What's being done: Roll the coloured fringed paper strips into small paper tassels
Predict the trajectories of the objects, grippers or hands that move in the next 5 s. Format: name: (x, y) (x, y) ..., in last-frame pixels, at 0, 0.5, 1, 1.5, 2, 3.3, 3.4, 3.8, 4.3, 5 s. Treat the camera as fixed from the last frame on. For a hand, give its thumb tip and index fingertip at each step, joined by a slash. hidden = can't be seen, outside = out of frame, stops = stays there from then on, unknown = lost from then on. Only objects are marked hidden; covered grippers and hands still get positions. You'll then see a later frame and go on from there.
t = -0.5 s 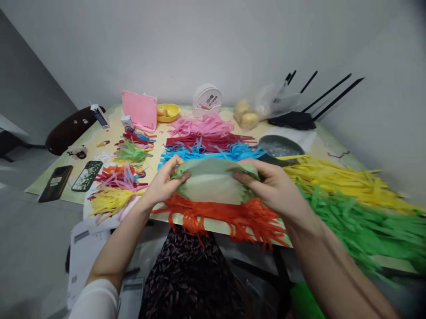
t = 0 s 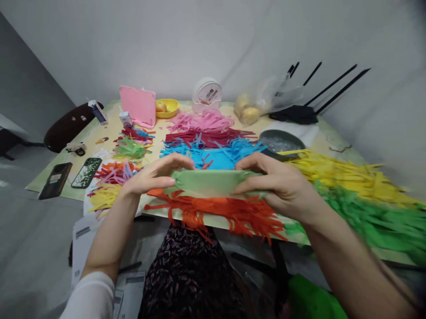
left hand: (182, 188)/(197, 173) (202, 179)/(197, 182) (205, 189)/(193, 187) (204, 188)/(193, 188) (202, 177)/(201, 180) (201, 177)/(198, 176) (198, 177)/(200, 175) (199, 181)/(203, 174) (201, 179)/(205, 178) (206, 187)/(209, 191)
right hand: (246, 184)/(230, 198) (221, 186)/(215, 180) (218, 186)/(234, 190) (222, 186)/(230, 192) (232, 181)/(231, 184) (230, 179)/(226, 178) (232, 179)/(226, 179) (229, 180)/(224, 175) (226, 180)/(222, 180) (229, 192)/(215, 193)

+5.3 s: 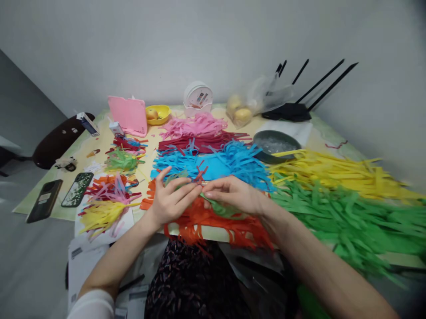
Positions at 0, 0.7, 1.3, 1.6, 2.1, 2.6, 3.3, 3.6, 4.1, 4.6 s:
light green fringed paper tassel: (214, 203) (244, 141) (208, 145) (206, 146) (199, 163) (177, 211) (183, 242) (188, 234) (185, 232) (181, 238)
left hand: (193, 193)/(204, 193) (196, 163)/(200, 160) (182, 158)/(185, 157) (187, 158)/(188, 159) (199, 169)/(201, 169) (191, 191)/(193, 193) (190, 198)/(190, 201) (191, 201)/(194, 203) (195, 204)/(190, 199) (193, 209)/(190, 206)
right hand: (204, 195)/(202, 201) (199, 163)/(194, 162) (258, 141)/(262, 138) (261, 145)/(266, 142) (211, 172)/(212, 172) (197, 191)/(196, 193) (194, 198)/(193, 201) (196, 199)/(194, 202) (196, 197)/(195, 198) (190, 203)/(195, 209)

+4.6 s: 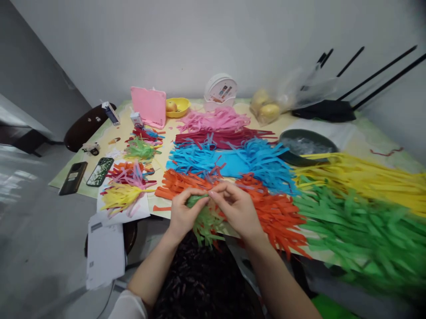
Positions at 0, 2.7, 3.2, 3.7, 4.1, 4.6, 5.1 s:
light green fringed paper tassel: (204, 216) hidden (125, 198) stops
thin white ribbon: hidden hidden hidden outside hidden (235, 248) (264, 222)
left hand: (208, 198)/(206, 196) outside outside/(356, 312) unknown

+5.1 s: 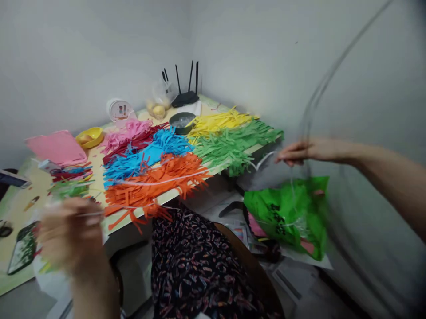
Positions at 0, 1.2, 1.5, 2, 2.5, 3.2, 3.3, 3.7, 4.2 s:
thin white ribbon: (180, 180) (162, 166) (165, 172) (160, 173) (145, 188) (144, 191) (145, 187) stops
small thin threading needle: hidden hidden hidden (187, 140) (144, 184) (145, 181) (146, 179) stops
right hand: (273, 164)/(281, 172) (188, 151)/(192, 152) (188, 154)/(192, 151) (186, 143)/(186, 144) (142, 186)/(146, 187) (147, 179)/(145, 183) (148, 178)/(146, 182) stops

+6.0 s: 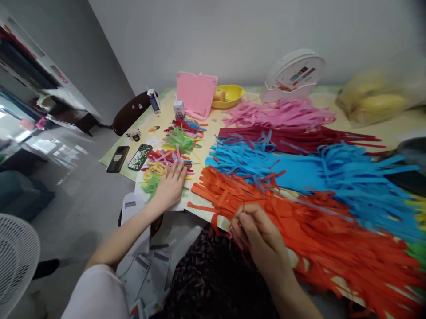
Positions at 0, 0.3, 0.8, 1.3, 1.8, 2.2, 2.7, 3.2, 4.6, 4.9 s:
light green fringed paper tassel: (152, 184) (152, 184) (152, 184) (146, 169) (158, 168) (277, 174) (275, 182) (267, 184) (266, 192) (266, 194)
bunch of multicoloured paper tassels: (164, 163) (164, 163) (164, 163) (159, 156) (170, 152) (313, 173) (303, 174) (292, 173) (295, 181) (296, 183)
thin white ribbon: (240, 244) (232, 238) (237, 237) (242, 236) (246, 235) (342, 235) (314, 215) (303, 208) (319, 210) (323, 211)
small thin threading needle: (242, 209) (228, 212) (230, 213) (230, 214) (256, 211) (376, 181) (319, 160) (313, 161) hidden hidden
left hand: (179, 186)/(186, 169) (178, 171)/(185, 157) (180, 163)/(185, 158) (174, 164)/(179, 159) (157, 132)/(156, 129) (314, 127)/(291, 125) (316, 153)/(299, 157) (305, 157)/(282, 162) (305, 173)/(306, 174) (311, 177)/(305, 177)
right hand: (241, 211)/(238, 223) (229, 215)/(228, 231) (231, 218)/(229, 232) (231, 218)/(229, 231) (258, 216)/(250, 217) (395, 193)/(367, 185) (330, 165)/(308, 165) (321, 165)/(304, 167) (322, 169)/(322, 168) (327, 172)/(312, 174)

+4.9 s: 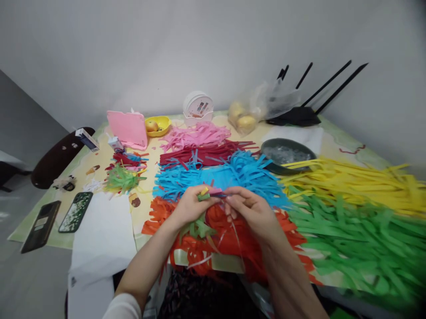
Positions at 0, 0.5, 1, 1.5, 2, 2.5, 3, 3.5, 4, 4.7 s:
light green fringed paper tassel: (199, 226) (198, 226) (195, 220) (196, 222) (197, 220) (197, 221) (199, 220) (200, 225) (195, 218) (194, 219)
bunch of multicoloured paper tassels: (210, 213) (208, 213) (204, 206) (204, 207) (204, 205) (205, 205) (207, 205) (209, 212) (204, 204) (202, 206)
thin white ribbon: (234, 230) (239, 192) (240, 247) (232, 246) (233, 242) (234, 246) (237, 246) (245, 242) (261, 212) (233, 233)
small thin threading needle: hidden (285, 181) (228, 194) (217, 188) (216, 187) (215, 187) (241, 182) (277, 175) (329, 165) (212, 185)
left hand: (222, 199)/(220, 199) (222, 197)/(215, 196) (210, 186)/(203, 184) (211, 186)/(204, 182) (212, 187)/(206, 185) (213, 188)/(206, 185) (212, 188)/(209, 187) (222, 198)/(218, 194) (211, 187)/(209, 181) (211, 188)/(205, 184)
right hand: (225, 197)/(222, 196) (271, 184)/(272, 187) (235, 198)/(231, 195) (221, 192)/(215, 194) (219, 191)/(216, 194) (219, 191)/(216, 195) (218, 190)/(212, 184) (223, 191)/(222, 193) (307, 170)/(315, 174) (211, 186)/(212, 188)

